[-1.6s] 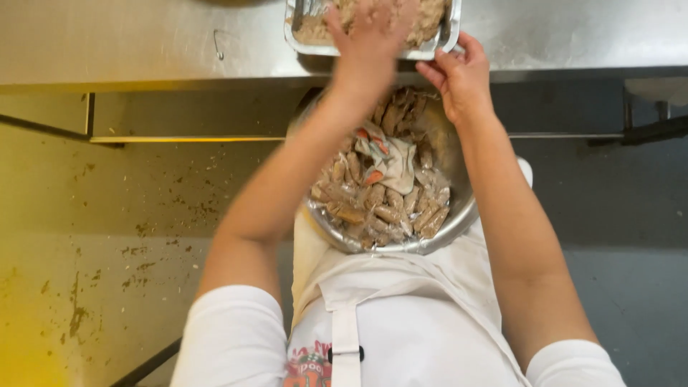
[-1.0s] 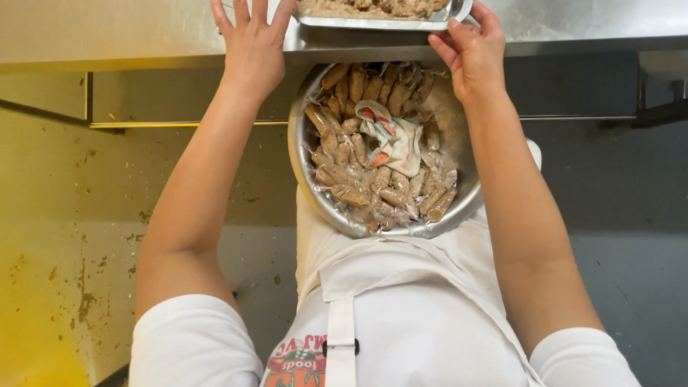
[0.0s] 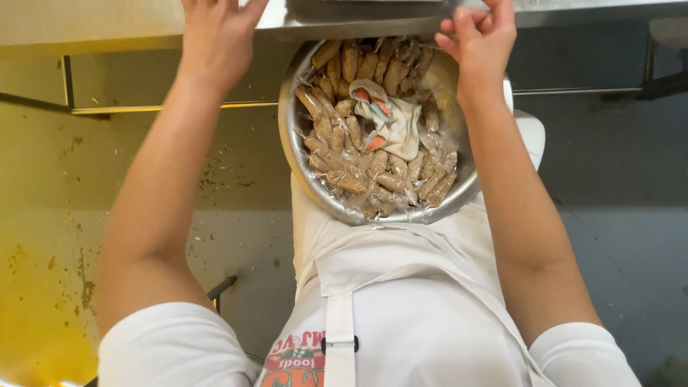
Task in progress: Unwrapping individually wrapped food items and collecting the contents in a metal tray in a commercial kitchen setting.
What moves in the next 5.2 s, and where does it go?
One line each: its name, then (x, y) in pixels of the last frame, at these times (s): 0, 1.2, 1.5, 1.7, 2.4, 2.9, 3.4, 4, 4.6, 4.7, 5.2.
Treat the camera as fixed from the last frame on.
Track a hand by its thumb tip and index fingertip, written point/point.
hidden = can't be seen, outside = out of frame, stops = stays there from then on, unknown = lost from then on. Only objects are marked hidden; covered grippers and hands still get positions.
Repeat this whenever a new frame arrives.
white cloth with orange print: (387, 120) (387, 120) (387, 120) (387, 120) (387, 120) (387, 120) (387, 120) (387, 120) (387, 120) (406, 125) (412, 117)
plastic-wrapped sausage: hidden (390, 172) (388, 190) (394, 187) (439, 152) (438, 142) (422, 162) (421, 161) (423, 157) (419, 162) (416, 160)
right hand: (452, 19)/outside (391, 140)/(381, 135) (391, 161)/(383, 167) (394, 161)/(384, 166) (440, 143)/(435, 155) (429, 132)/(427, 135) (401, 160)/(400, 155) (410, 155)/(409, 145) (419, 140)/(412, 141) stops

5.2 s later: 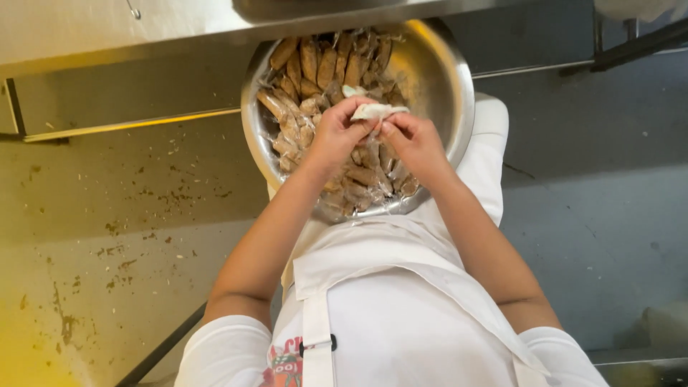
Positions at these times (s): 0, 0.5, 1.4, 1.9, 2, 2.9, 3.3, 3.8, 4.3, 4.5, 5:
white cloth with orange print: (372, 110) (351, 92) stops
plastic-wrapped sausage: (386, 153) (380, 119) hidden hidden hidden hidden hidden hidden hidden hidden hidden
plastic-wrapped sausage: hidden hidden (359, 167) (355, 180) (353, 180) (440, 120) (399, 136) (355, 155) (364, 160) (367, 166) (376, 170)
left hand: (380, 125)/(380, 112) (391, 135)/(378, 97) (354, 126)/(375, 131) (324, 99)/(339, 127) (315, 94)/(330, 121) (330, 21)/(325, 36) (296, 102)/(285, 60) (346, 123)/(355, 136) (359, 147)/(359, 145) (363, 157)/(361, 154) (369, 156)/(370, 154)
right hand: (384, 130)/(380, 136) (395, 111)/(388, 97) (369, 162)/(354, 141) (347, 151)/(340, 160) (349, 155)/(344, 166) (434, 116)/(423, 130) (383, 132)/(384, 131) (362, 128)/(362, 130) (362, 146)/(362, 140) (368, 149)/(368, 140) (377, 157)/(370, 149)

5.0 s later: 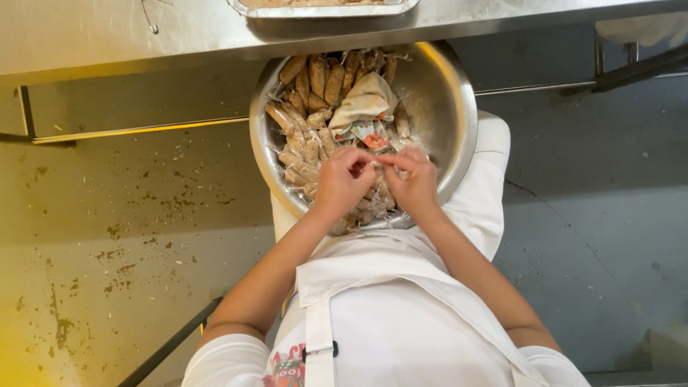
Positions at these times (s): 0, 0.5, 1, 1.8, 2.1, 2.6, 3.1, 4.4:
white cloth with orange print: (363, 109) (383, 110) (375, 136) (363, 120) stops
plastic-wrapped sausage: (381, 183) (414, 151) (392, 171) hidden hidden hidden hidden hidden
plastic-wrapped sausage: hidden hidden hidden hidden (414, 191) (377, 194) (387, 179) (375, 149)
left hand: (374, 169)/(375, 167) (368, 125)/(369, 114) (378, 110)/(387, 120) unknown
right hand: (381, 170)/(375, 162) (412, 126)/(403, 128) (391, 146)/(386, 152) (381, 179)/(380, 165) (437, 137)/(397, 161) (383, 164)/(379, 171) (385, 167)/(377, 181) (399, 124)/(396, 127)

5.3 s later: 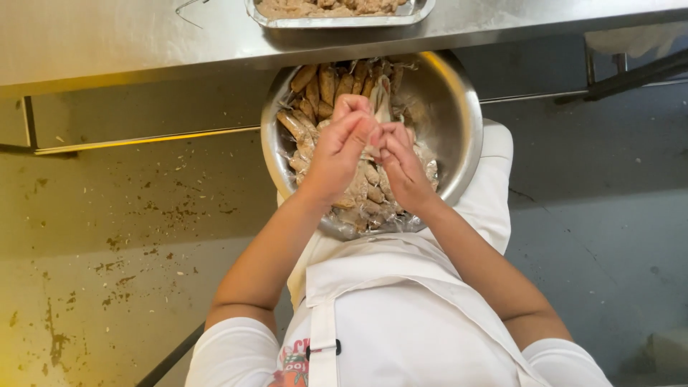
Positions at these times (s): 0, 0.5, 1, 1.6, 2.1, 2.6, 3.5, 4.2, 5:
white cloth with orange print: (381, 102) (381, 102) (381, 102) (381, 102) (381, 102) (381, 102) (400, 122) (346, 143) (330, 133)
plastic-wrapped sausage: (375, 153) (372, 173) (371, 146) (380, 178) (390, 193) (385, 200) (419, 184) (369, 183) hidden
left hand: (373, 123)/(375, 151) (366, 146)/(370, 163) (379, 152)/(382, 177) (378, 132)/(379, 140) (387, 178)/(389, 174) (387, 183)/(387, 176) (396, 149)/(400, 140) (328, 141)/(321, 130) (392, 152)/(393, 150)
right hand: (383, 149)/(375, 160) (378, 169)/(372, 180) (398, 134)/(394, 138) (392, 157)/(390, 156) (394, 175)/(389, 174) (392, 177)/(400, 171) (423, 155)/(416, 154) (365, 162)/(360, 166) (411, 135)/(401, 125)

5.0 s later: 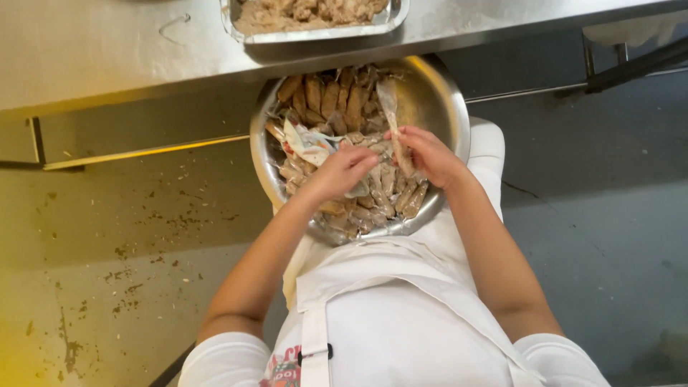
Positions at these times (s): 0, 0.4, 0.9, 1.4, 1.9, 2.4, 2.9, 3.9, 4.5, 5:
white cloth with orange print: (314, 146) (314, 146) (314, 146) (314, 146) (314, 146) (314, 146) (314, 146) (314, 146) (371, 173) (337, 158)
plastic-wrapped sausage: (403, 157) (383, 194) (364, 196) (383, 186) (440, 159) (408, 162) (383, 181) (386, 204) (380, 203) (367, 194)
left hand: (375, 163)/(377, 161) (363, 122)/(371, 133) (349, 123)/(357, 131) (370, 169)/(385, 156) (367, 102)/(364, 115) (359, 147)/(361, 118) (377, 153)/(379, 152) (380, 191)/(380, 188) (373, 180)/(368, 172) (343, 169)/(322, 143)
right hand: (396, 145)/(387, 135) (386, 165)/(380, 172) (371, 174)/(364, 181) (379, 169)/(372, 180) (433, 158)/(424, 164) (395, 152)/(396, 157) (375, 167)/(375, 160) (392, 192)/(383, 188) (377, 181)/(374, 184) (366, 180)/(360, 177)

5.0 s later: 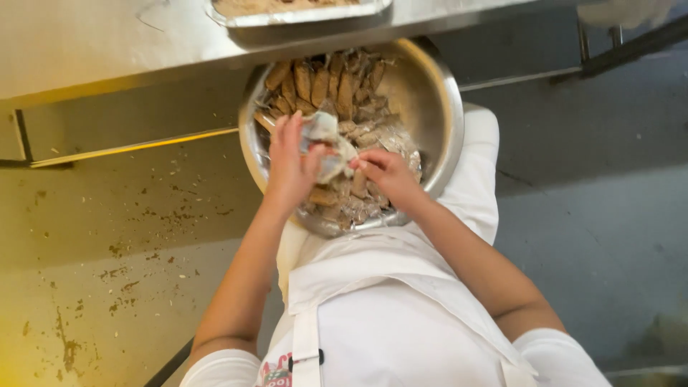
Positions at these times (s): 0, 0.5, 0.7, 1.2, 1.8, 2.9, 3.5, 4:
white cloth with orange print: (327, 145) (310, 141) stops
plastic-wrapped sausage: hidden hidden (400, 173) (388, 198) (382, 186) (369, 177) (378, 178) (365, 196)
left hand: (334, 157)/(312, 130) (278, 30)/outside (379, 165)/(375, 147) (362, 117)/(372, 139) (374, 172)/(382, 152) (364, 155)/(368, 155) (365, 158)/(365, 144) (360, 184)/(361, 181)
right hand: (358, 169)/(352, 165) (411, 168)/(418, 170) (408, 152)/(406, 153) (390, 172)/(383, 180) (378, 167)/(370, 176) (363, 139)/(362, 141) (371, 161)/(373, 156) (367, 180)/(368, 172)

